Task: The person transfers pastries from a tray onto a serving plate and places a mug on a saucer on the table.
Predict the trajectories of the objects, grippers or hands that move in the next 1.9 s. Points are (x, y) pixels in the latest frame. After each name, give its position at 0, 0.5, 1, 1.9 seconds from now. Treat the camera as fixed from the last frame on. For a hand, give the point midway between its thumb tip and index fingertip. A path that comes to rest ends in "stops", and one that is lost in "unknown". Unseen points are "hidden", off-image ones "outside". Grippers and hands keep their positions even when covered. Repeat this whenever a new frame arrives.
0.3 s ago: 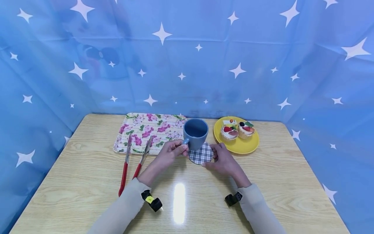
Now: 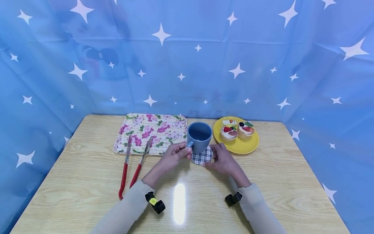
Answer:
left hand: (196, 151) (199, 155) (200, 157) (178, 141)
right hand: (211, 156) (211, 158) (211, 158) (218, 152)

